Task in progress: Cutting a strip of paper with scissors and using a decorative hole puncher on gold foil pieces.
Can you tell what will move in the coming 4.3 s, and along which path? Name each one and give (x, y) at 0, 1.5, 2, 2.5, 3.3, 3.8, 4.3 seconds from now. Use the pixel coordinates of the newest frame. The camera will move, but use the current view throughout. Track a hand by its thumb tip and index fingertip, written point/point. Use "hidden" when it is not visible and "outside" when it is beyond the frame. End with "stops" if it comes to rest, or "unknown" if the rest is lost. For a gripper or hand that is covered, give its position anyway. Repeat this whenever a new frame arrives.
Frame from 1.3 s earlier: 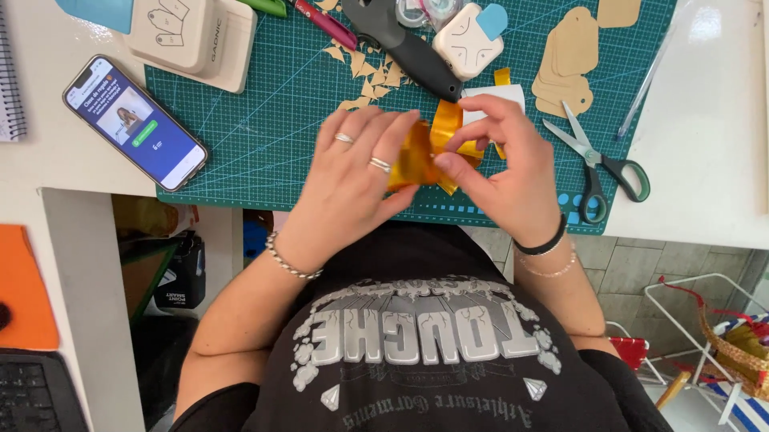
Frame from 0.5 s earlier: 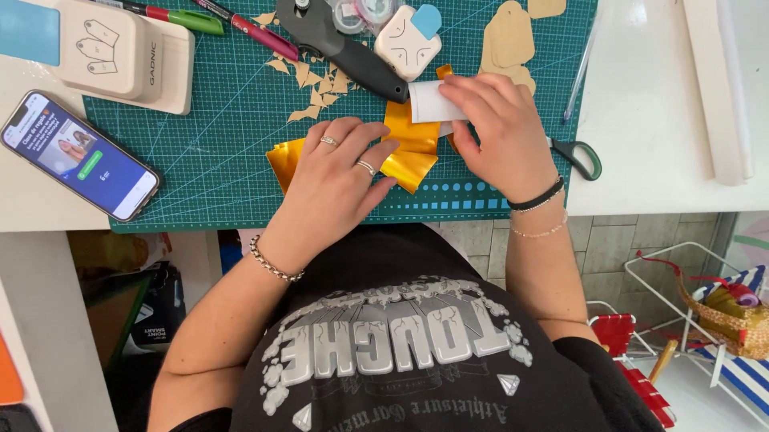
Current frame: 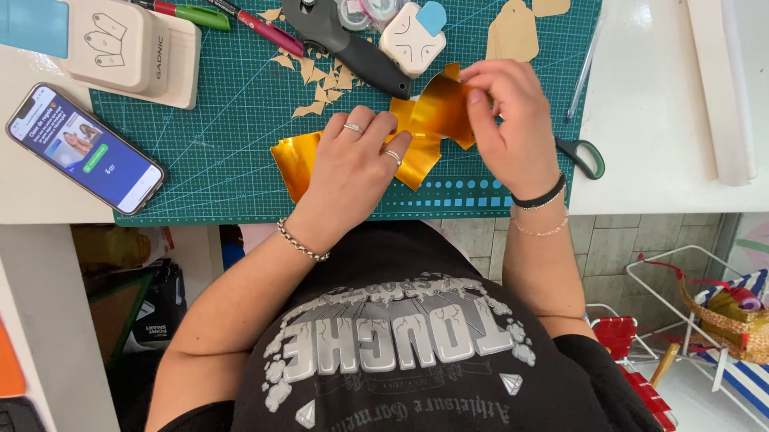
stack of gold foil pieces: (298, 164) (298, 164) (294, 157) (307, 176) (353, 198) (349, 185) (360, 209)
gold foil piece with white back: (440, 115) (440, 115) (440, 115) (439, 111) (380, 151) (356, 181) hidden
gold foil piece with white back: (445, 110) (367, 153) hidden hidden hidden hidden hidden
gold foil piece with white back: (415, 154) (359, 164) hidden hidden hidden hidden hidden
left hand: (390, 134)/(401, 131) (279, 186)/(249, 161) (294, 164)/(255, 116) (330, 172)/(327, 144) (352, 163)/(377, 151) (322, 150)/(372, 137) (369, 192)/(397, 174)
right hand: (477, 89)/(461, 89) (385, 155)/(392, 127) (333, 171)/(335, 165) (411, 135)/(440, 114) (366, 180)/(374, 158) (362, 216)/(365, 220) (396, 191)/(405, 180)

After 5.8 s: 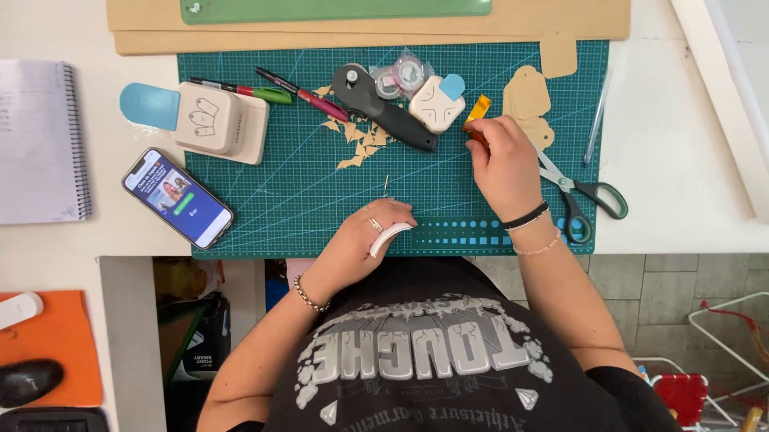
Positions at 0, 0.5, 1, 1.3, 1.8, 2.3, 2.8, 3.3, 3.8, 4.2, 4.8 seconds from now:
small white corner punch with blue lever: (437, 103) (437, 103) (437, 103) (437, 103) (437, 103) (437, 103) (421, 76) (443, 110) (424, 162) (420, 172) (428, 164)
stack of gold foil pieces: (388, 236) (383, 149) (369, 147) (360, 145) (404, 191) (330, 184) (327, 203) (339, 195) (360, 159) (355, 167) (355, 167)
narrow gold foil strip: (473, 132) (470, 118) (466, 105) stops
left hand: (398, 227)/(414, 226) (398, 150)/(408, 151) (369, 173)/(385, 174) (366, 139)/(382, 135) (408, 197)/(390, 174) (334, 153)/(330, 143) (344, 179)/(332, 176) (365, 190)/(346, 163) (374, 162)/(354, 141) (391, 170)/(375, 153) (378, 166)/(371, 153)
right hand: (471, 139)/(469, 126) (448, 109)/(455, 99) (417, 170)/(412, 159) (380, 174)/(381, 166) (438, 203)/(444, 188) (451, 202)/(455, 196) (409, 97)/(447, 64) (431, 147)/(471, 87) (416, 197)/(438, 126) (431, 173)/(417, 145) (436, 157)/(426, 140)

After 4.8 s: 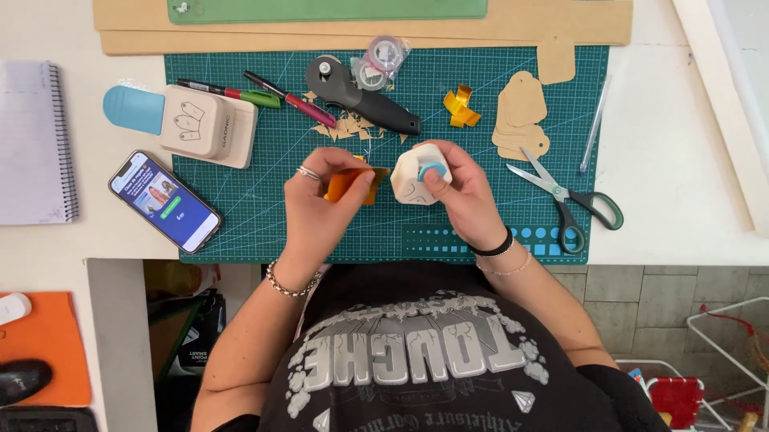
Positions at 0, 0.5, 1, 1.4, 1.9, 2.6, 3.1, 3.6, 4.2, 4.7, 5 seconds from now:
small white corner punch with blue lever: (421, 174) (403, 187) (401, 186) (395, 187) (396, 178) (455, 183) (459, 207) (480, 178) (415, 202) stops
gold foil piece with white back: (356, 182) (353, 179) (356, 183) (360, 188) (348, 189) (348, 174) (419, 197) (446, 161) stops
left hand: (370, 175)/(362, 163) (361, 168)/(337, 171) (367, 178)/(341, 187) (370, 182)/(348, 193) (364, 177)/(348, 180) (361, 171)/(321, 140) (388, 216)/(371, 167) (317, 171)/(311, 184) (365, 195)/(354, 210) (363, 198)/(356, 209) (378, 200)/(365, 215)
right hand: (430, 166)/(420, 147) (420, 169)/(398, 157) (421, 169)/(398, 158) (415, 175)/(395, 158) (410, 157)/(395, 148) (491, 169)/(453, 156) (459, 210)/(459, 184) (485, 174)/(489, 153) (441, 194)/(422, 173) stops

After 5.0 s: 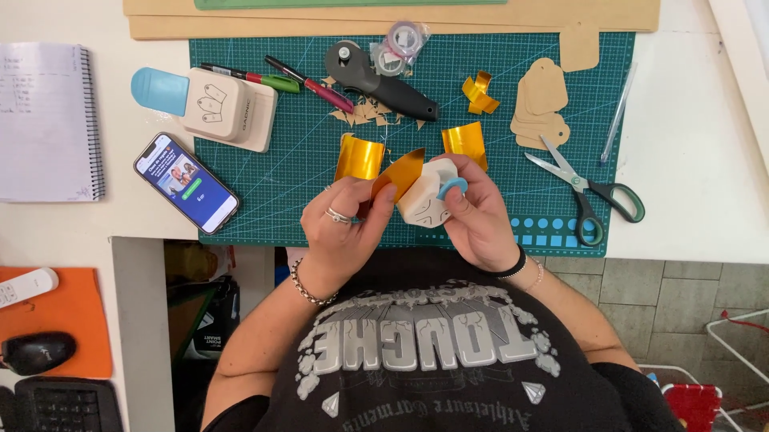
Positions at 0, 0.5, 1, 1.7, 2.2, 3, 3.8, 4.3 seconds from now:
small white corner punch with blue lever: (430, 192) (426, 193) (413, 188) (422, 186) (422, 186) (536, 165) (509, 165) (425, 185)
gold foil piece with white back: (398, 175) (393, 176) (366, 169) (385, 181) (385, 181) (427, 159) (459, 148) (459, 148)
left hand: (394, 183)/(381, 198) (388, 172)/(382, 185) (360, 168)/(329, 152) (385, 184)/(351, 174) (386, 188)/(352, 168) (423, 167)/(410, 142) (348, 149)/(338, 141) (338, 140)/(335, 123)
right hand: (457, 184)/(437, 162) (446, 176)/(433, 168) (440, 176)/(420, 161) (448, 174)/(428, 157) (445, 172)/(431, 161) (582, 163)/(554, 134) (553, 160)/(528, 136) (455, 172)/(432, 153)

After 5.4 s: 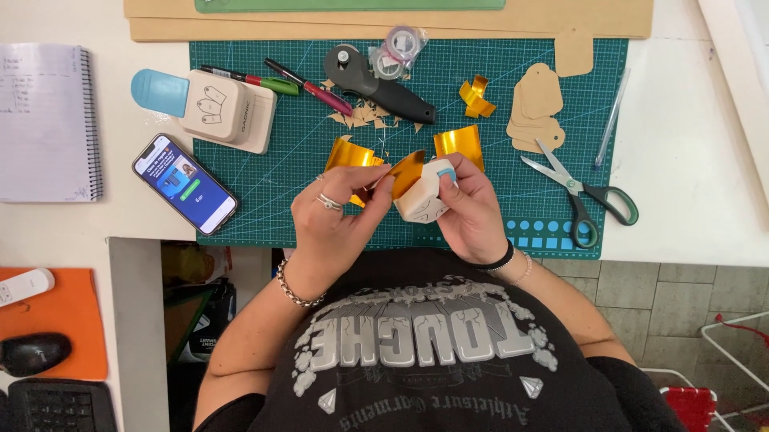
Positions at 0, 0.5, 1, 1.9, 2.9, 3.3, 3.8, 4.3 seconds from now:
small white corner punch with blue lever: (425, 191) (414, 190) (416, 189) (569, 145) (431, 181) (421, 186) (423, 189) (416, 190)
gold foil piece with white back: (402, 175) (368, 166) (391, 182) (459, 152) stops
gold foil piece with white back: hidden hidden hidden hidden (346, 150) (376, 161) (394, 172) (371, 165)
left hand: (392, 178)/(388, 170) (358, 167)/(339, 142) (383, 195)/(357, 170) (451, 149)/(451, 135) (333, 157)/(330, 163) (366, 169)/(356, 185) (383, 184)/(377, 190) (365, 168)/(337, 152)
right hand: (447, 175)/(436, 167) (445, 176)/(422, 164) (444, 173)/(423, 161) (620, 145)/(581, 115) (465, 166)/(438, 152) (453, 176)/(433, 159) (446, 173)/(436, 167) (445, 174)/(423, 164)

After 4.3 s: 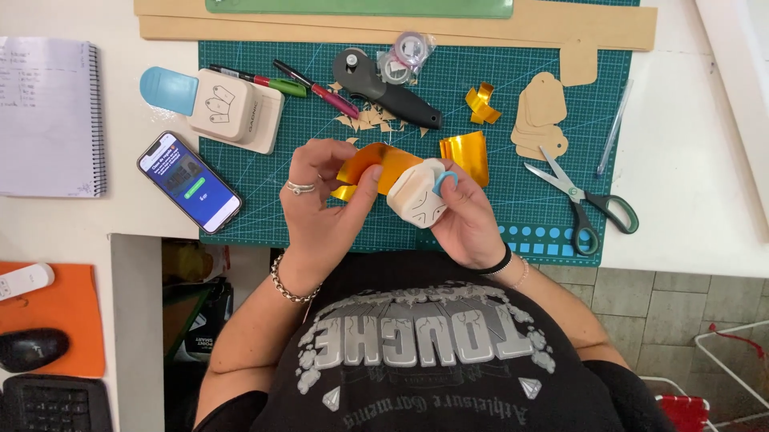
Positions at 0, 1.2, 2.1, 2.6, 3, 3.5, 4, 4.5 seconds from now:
small white corner punch with blue lever: (421, 193) (430, 191) (569, 182) (536, 175) (449, 191) (432, 191) stops
gold foil piece with white back: (380, 167) (398, 185) (465, 154) stops
gold foil piece with white back: hidden hidden hidden hidden (366, 180) (372, 186) (365, 177) (392, 183)
left hand: (374, 170)/(347, 153) (399, 190)/(381, 172) (460, 155)/(459, 114) (357, 178)/(341, 172) (345, 175)/(338, 177) (360, 175)/(354, 178) (356, 175)/(355, 170) (381, 186)/(379, 177)
right hand: (450, 178)/(428, 168) (454, 173)/(443, 168) (621, 191)/(593, 158) (583, 175)/(557, 148) (485, 180)/(459, 166) (457, 179)/(439, 162) (452, 181)/(436, 163) (456, 191)/(441, 167)

